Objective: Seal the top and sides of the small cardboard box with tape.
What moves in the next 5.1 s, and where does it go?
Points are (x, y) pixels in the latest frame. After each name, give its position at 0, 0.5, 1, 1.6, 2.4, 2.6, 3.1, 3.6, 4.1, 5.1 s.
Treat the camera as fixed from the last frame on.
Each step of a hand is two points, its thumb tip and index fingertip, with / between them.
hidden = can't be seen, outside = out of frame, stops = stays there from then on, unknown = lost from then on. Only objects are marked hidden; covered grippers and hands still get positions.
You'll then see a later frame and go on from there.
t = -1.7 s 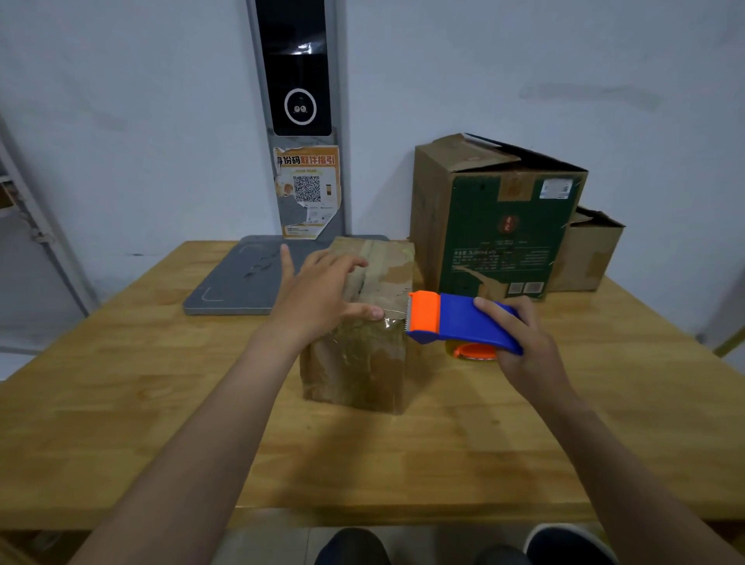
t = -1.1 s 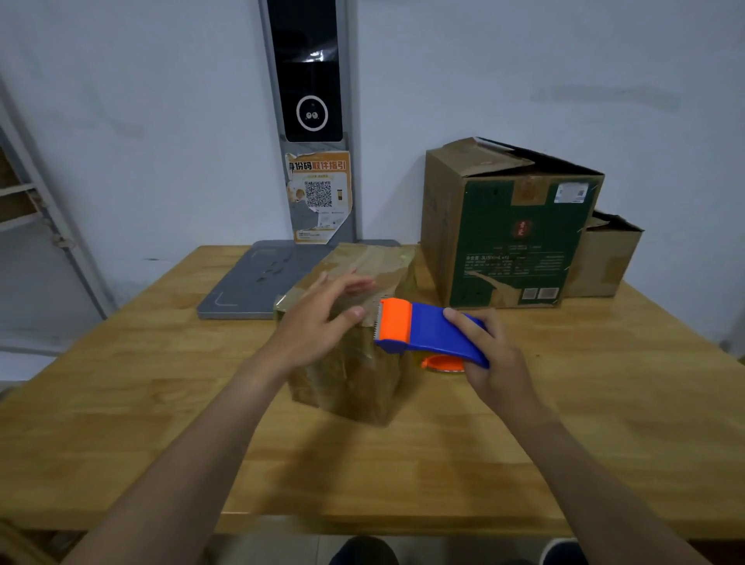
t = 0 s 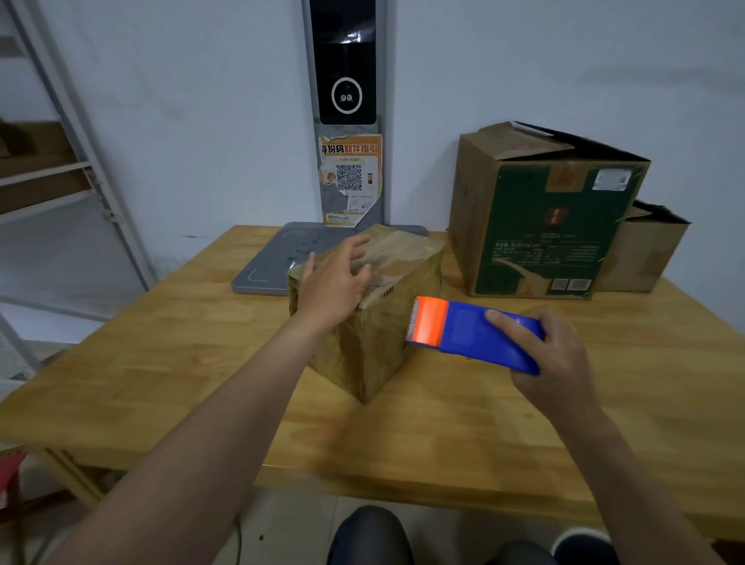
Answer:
small brown cardboard box: (365, 310) (371, 311) (374, 310) (372, 308) (381, 314) (380, 314) (377, 315) (362, 316) (364, 315) (368, 311)
blue and orange tape dispenser: (475, 333) (472, 345) (476, 353) (482, 392) (467, 388) stops
left hand: (367, 262)/(367, 238) (376, 273)/(404, 260) (428, 290)/(416, 250) (434, 273)/(416, 237) (354, 288)/(366, 274) (363, 297)/(377, 293) (343, 299)/(359, 289) (361, 294)/(369, 290) (353, 281)/(366, 285) (337, 286)/(304, 261)
right hand: (514, 349)/(497, 301) (495, 339)/(465, 294) (510, 335)/(459, 304) (497, 375)/(495, 369) (397, 319)/(387, 282) (371, 325)/(368, 295) (392, 340)/(405, 294) (384, 306)/(379, 288) (375, 286)/(365, 282) (401, 283)/(414, 256)

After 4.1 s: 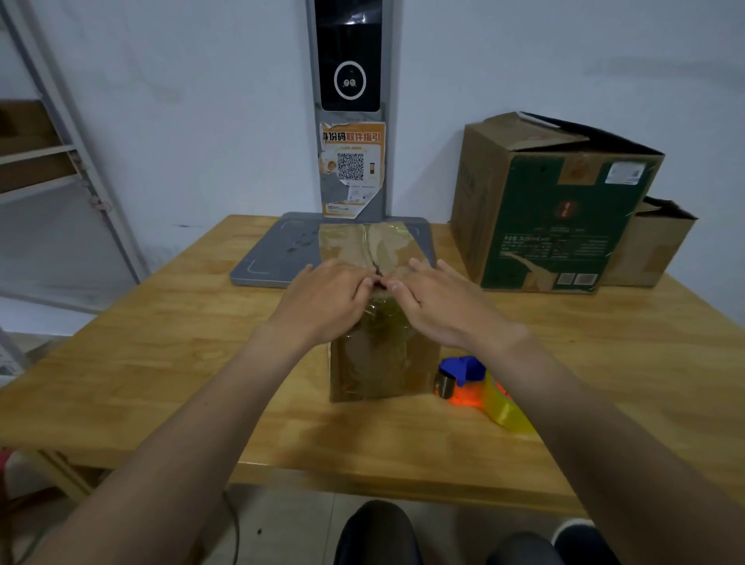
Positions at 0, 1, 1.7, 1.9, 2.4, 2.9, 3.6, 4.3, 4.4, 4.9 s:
small brown cardboard box: (380, 310) (386, 305) (389, 307) (387, 305) (386, 301) (387, 301) (360, 308) (352, 310) stops
left hand: (369, 274)/(380, 278) (352, 279)/(316, 252) (383, 277)/(382, 273) (390, 302)/(389, 281) (355, 298)/(377, 276) (367, 299)/(370, 277) (351, 292)/(364, 273) (324, 285)/(334, 294) (324, 286)/(334, 295) (336, 290)/(347, 287)
right hand: (394, 280)/(380, 276) (419, 277)/(431, 248) (411, 267)/(400, 247) (387, 289)/(380, 274) (405, 295)/(397, 276) (405, 298)/(401, 283) (429, 281)/(396, 286) (357, 250)/(344, 277) (359, 247)/(351, 272) (376, 235)/(368, 245)

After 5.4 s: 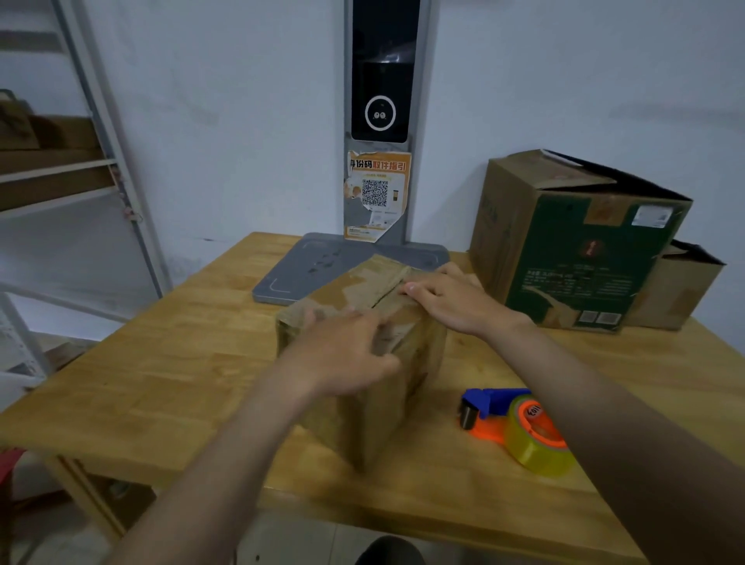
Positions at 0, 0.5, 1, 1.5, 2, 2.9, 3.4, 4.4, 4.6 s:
small brown cardboard box: (363, 355) (344, 335) (356, 335) (413, 339) (419, 334) (430, 331) stops
blue and orange tape dispenser: (519, 426) (519, 426) (519, 426) (519, 426) (527, 425) (601, 275) (555, 274) (517, 296) (524, 296)
left hand: (398, 354)/(391, 328) (286, 310)/(319, 294) (428, 331)/(405, 328) (370, 326)/(388, 313) (454, 323)/(465, 309) (482, 239)/(497, 273) (469, 246)/(471, 281) (420, 260)/(426, 291) (431, 268)/(434, 302)
right hand: (409, 282)/(394, 293) (394, 296)/(409, 332) (427, 295)/(413, 295) (435, 319)/(430, 313) (557, 430)/(546, 398) (629, 292)/(639, 245) (579, 283)/(579, 232) (540, 311)/(543, 256) (557, 315)/(556, 258)

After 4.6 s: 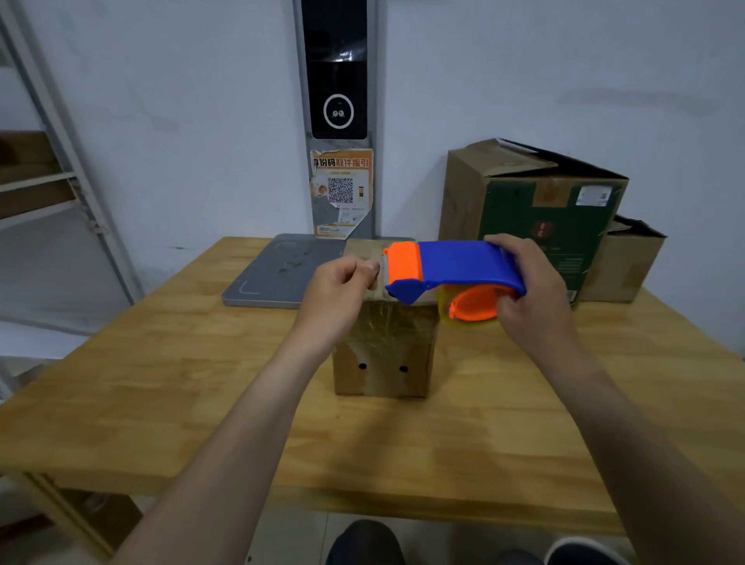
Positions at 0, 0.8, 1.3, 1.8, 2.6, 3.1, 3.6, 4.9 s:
blue and orange tape dispenser: (454, 276) (451, 296) (447, 293) (453, 295) (451, 295) (440, 300) (443, 297) (477, 305)
left hand: (373, 256)/(377, 288) (304, 290)/(304, 317) (323, 287)/(329, 316) (328, 290)/(327, 312) (340, 289)/(324, 279) (337, 290)/(345, 255) (356, 283)/(371, 258) (408, 271)/(406, 261)
right hand: (495, 292)/(487, 239) (484, 304)/(490, 256) (483, 306)/(481, 255) (488, 305)/(487, 260) (485, 310)/(485, 262) (471, 315)/(471, 263) (477, 314)/(475, 261) (511, 325)/(509, 269)

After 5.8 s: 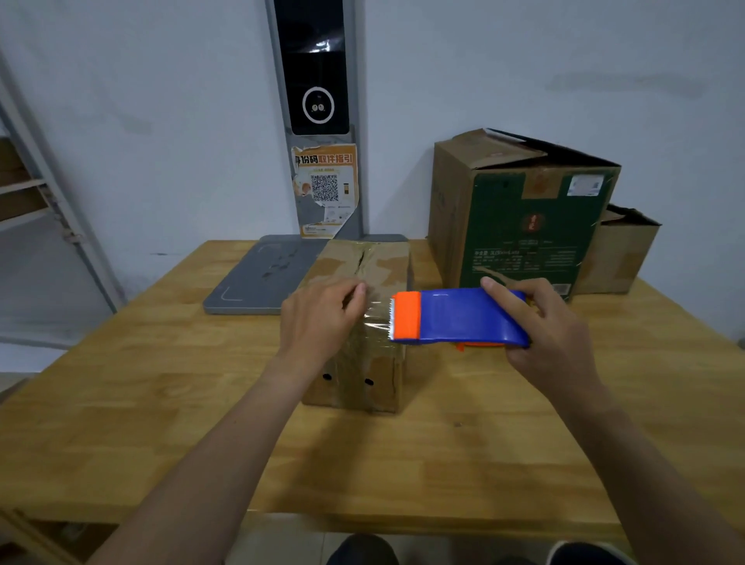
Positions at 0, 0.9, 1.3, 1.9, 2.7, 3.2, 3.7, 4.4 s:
small brown cardboard box: (355, 326) (325, 328) (329, 329) (329, 328) (334, 331) (365, 331) (372, 330) (373, 329)
blue and orange tape dispenser: (459, 318) (421, 337) (454, 336) (459, 396) (476, 403) stops
left hand: (356, 280)/(362, 288) (356, 292)/(369, 269) (353, 293)/(374, 275) (383, 302)/(370, 271) (292, 277)/(285, 261) (338, 334)/(331, 290) (359, 320)/(372, 305) (345, 324)/(346, 305)
right hand: (505, 331)/(493, 276) (451, 359)/(441, 297) (490, 356)/(481, 291) (479, 360)/(445, 326) (455, 343)/(421, 308) (421, 326)/(378, 294) (385, 327)/(370, 307) (407, 318)/(405, 300)

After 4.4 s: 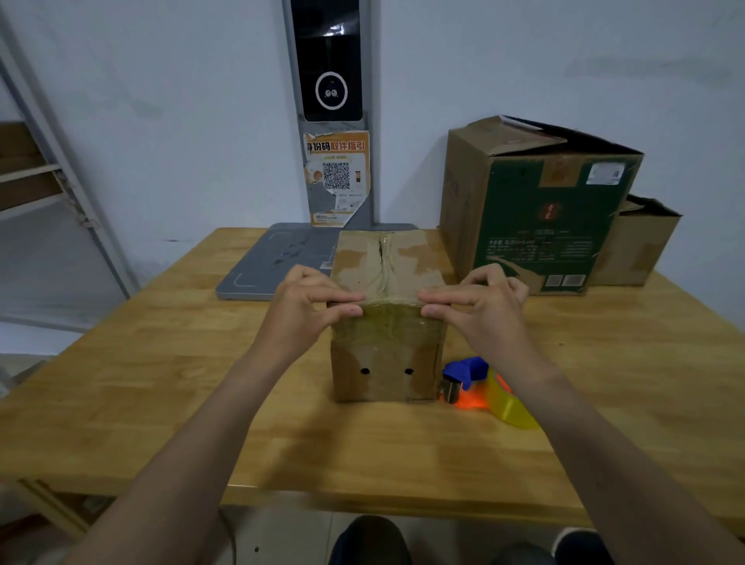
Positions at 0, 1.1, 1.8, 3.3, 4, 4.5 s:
small brown cardboard box: (388, 316) (387, 310) (386, 312) (387, 314) (347, 269) (326, 259)
left hand: (361, 309)/(362, 290) (344, 299)/(353, 284) (358, 308)/(329, 288) (387, 285)/(380, 292) (325, 283)/(323, 243) (325, 264)/(308, 228)
right hand: (424, 304)/(422, 286) (428, 301)/(421, 283) (419, 318)/(426, 307) (393, 308)/(392, 284) (379, 297)/(376, 243) (336, 247)/(340, 234)

